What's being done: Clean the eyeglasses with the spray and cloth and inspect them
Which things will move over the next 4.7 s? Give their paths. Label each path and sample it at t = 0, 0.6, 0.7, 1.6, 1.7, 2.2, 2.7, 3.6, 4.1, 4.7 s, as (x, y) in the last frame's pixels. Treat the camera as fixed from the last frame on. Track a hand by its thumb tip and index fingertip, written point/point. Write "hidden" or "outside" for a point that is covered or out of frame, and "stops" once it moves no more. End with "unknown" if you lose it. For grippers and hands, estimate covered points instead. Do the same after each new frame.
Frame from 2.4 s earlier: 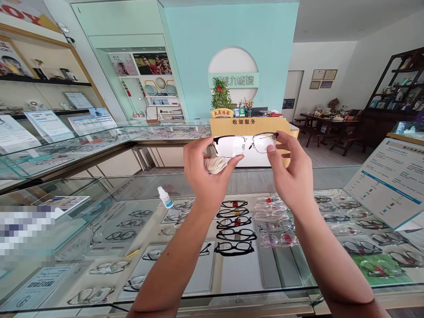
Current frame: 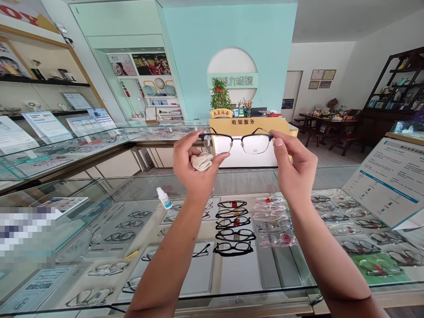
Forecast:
black half-rim eyeglasses: (237, 142) (246, 145) (245, 145) (244, 145) (244, 145) (246, 148) (249, 156) (220, 184) (205, 250) (200, 223)
cream cleaning cloth: (201, 162) (212, 164) (211, 163) (210, 162) (210, 162) (213, 160) (223, 167) (183, 235) (191, 300) (190, 225)
left hand: (230, 153)/(198, 136) (237, 155)/(209, 138) (235, 154)/(207, 137) (236, 154)/(210, 136) (236, 153)/(209, 136) (239, 156)/(216, 136) (250, 169)/(234, 143) (205, 208)/(201, 205) (212, 262)/(208, 259) (185, 232)/(187, 234)
right hand: (276, 140)/(266, 133) (281, 135)/(275, 136) (281, 135)/(275, 136) (282, 136)/(275, 139) (282, 136)/(275, 138) (275, 142)/(269, 139) (257, 157)/(256, 162) (224, 188)/(224, 192) (214, 271)/(201, 257) outside

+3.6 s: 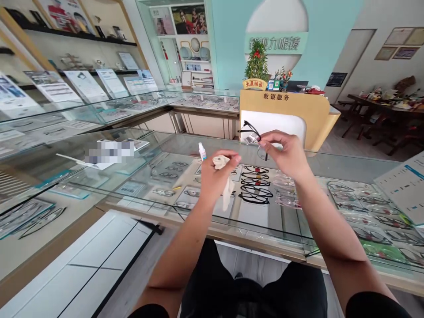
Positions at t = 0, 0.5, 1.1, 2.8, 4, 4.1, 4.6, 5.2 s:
black half-rim eyeglasses: (255, 140) (236, 184) (227, 174) hidden hidden hidden hidden hidden
round dark-rimmed eyeglasses: hidden hidden hidden (258, 143) (274, 153) (275, 153) (270, 151) (275, 154)
cream cleaning cloth: (223, 170) (224, 209) (219, 174) (241, 152) (261, 163) (261, 162) (257, 162) (262, 165)
left hand: (241, 154)/(237, 153) (242, 190)/(236, 191) (215, 177)/(216, 179) (257, 147)/(250, 148) (278, 159)/(269, 158) (278, 159)/(270, 158) (271, 155)/(266, 157) (276, 159)/(271, 161)
right hand: (258, 143)/(256, 147) (240, 198)/(232, 188) (271, 270)/(294, 275) (314, 246)/(318, 258) (276, 157)/(276, 163) (276, 157)/(276, 163) (286, 152)/(283, 156) (281, 158)/(293, 148)

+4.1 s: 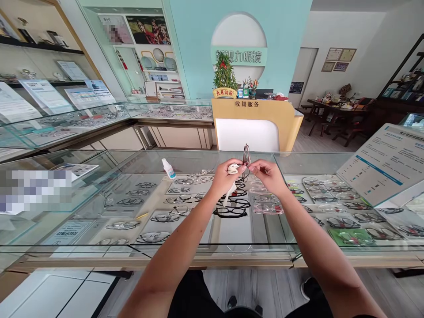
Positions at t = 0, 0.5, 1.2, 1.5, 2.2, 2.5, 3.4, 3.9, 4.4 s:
round dark-rimmed eyeglasses: (246, 163) (242, 161) (247, 163) (244, 161) (236, 158) (246, 165) (259, 159) (256, 163) (257, 163)
cream cleaning cloth: (233, 174) (229, 174) (234, 176) (233, 176) (228, 176) (235, 177) (229, 195) stops
left hand: (250, 168)/(243, 168) (243, 165)/(239, 167) (249, 169)/(245, 171) (245, 166)/(242, 168) (237, 159)/(234, 164) (248, 168)/(244, 168) (230, 171)/(220, 158) (181, 168)/(159, 159) (178, 156)/(172, 159)
right hand: (247, 167)/(249, 172) (258, 159)/(256, 163) (254, 166)/(263, 155) (261, 169)/(260, 157) (256, 173)/(253, 164) (241, 176)/(240, 169) (251, 168)/(250, 164) (252, 169)/(248, 168) (252, 168)/(250, 168)

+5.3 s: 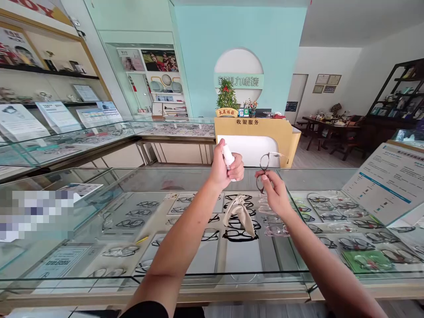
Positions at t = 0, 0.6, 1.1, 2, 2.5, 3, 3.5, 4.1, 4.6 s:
round dark-rimmed eyeglasses: (264, 171) (241, 161) (253, 151) (260, 148) (257, 152) (265, 167) (257, 172) (250, 178) (246, 181)
cream cleaning cloth: (238, 214) (238, 214) (238, 214) (238, 214) (238, 214) (238, 214) (239, 213) (232, 201) (238, 192)
small white spray bottle: (227, 155) (227, 155) (237, 158) (183, 181) (169, 187) (174, 188) stops
left hand: (222, 131)/(229, 168) (227, 139)/(229, 165) (237, 144)/(232, 173) unknown
right hand: (262, 174)/(256, 178) (241, 162)/(235, 176) (254, 149)/(244, 158) (262, 143)/(250, 153) (257, 150)/(247, 159) (265, 167)/(256, 172) (257, 172)/(252, 180) (248, 180)/(245, 187) (245, 182)/(241, 189)

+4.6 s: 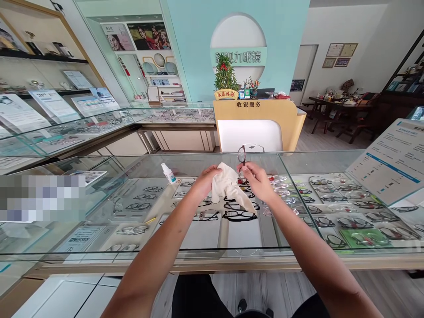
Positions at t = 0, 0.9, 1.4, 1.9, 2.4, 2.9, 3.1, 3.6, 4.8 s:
round dark-rimmed eyeglasses: (242, 163) (254, 155) (253, 157) (254, 156) (254, 158) (252, 158) (250, 160) (255, 159) (255, 159)
cream cleaning cloth: (234, 175) (246, 155) (248, 154) (249, 152) (254, 152) (252, 151) (250, 152) stops
right hand: (241, 165)/(238, 173) (255, 154)/(249, 166) (253, 156)/(251, 168) (256, 156)/(249, 168) (256, 157)/(249, 168) (255, 160)/(246, 170) (253, 161)/(246, 172) (258, 158)/(250, 168) (257, 159)/(250, 169)

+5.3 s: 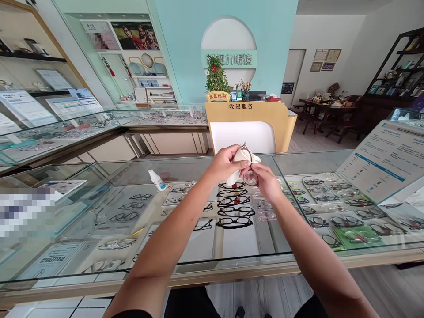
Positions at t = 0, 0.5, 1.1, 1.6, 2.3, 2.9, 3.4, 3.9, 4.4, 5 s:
round dark-rimmed eyeglasses: (248, 163) (249, 164) (247, 166) (262, 152) (259, 154) (258, 156) (265, 153) (262, 153) (259, 154) (259, 154)
cream cleaning cloth: (241, 162) (241, 162) (242, 164) (246, 171) (252, 177) (252, 176) (256, 171) (253, 172) (251, 175) (252, 170)
left hand: (256, 164)/(246, 161) (248, 153)/(246, 158) (246, 145)/(242, 161) (253, 154)/(251, 165) (261, 160)/(256, 169) (268, 174)/(261, 168) (269, 171)/(266, 162) (261, 157)/(261, 164) (266, 161)/(257, 166) (270, 166)/(262, 161)
right hand: (250, 164)/(243, 175) (251, 163)/(244, 174) (248, 165)/(241, 176) (267, 153)/(256, 160) (262, 156)/(249, 156) (261, 156)/(249, 158) (269, 152)/(257, 151) (266, 153)/(253, 152) (260, 157)/(247, 157) (261, 155)/(250, 155)

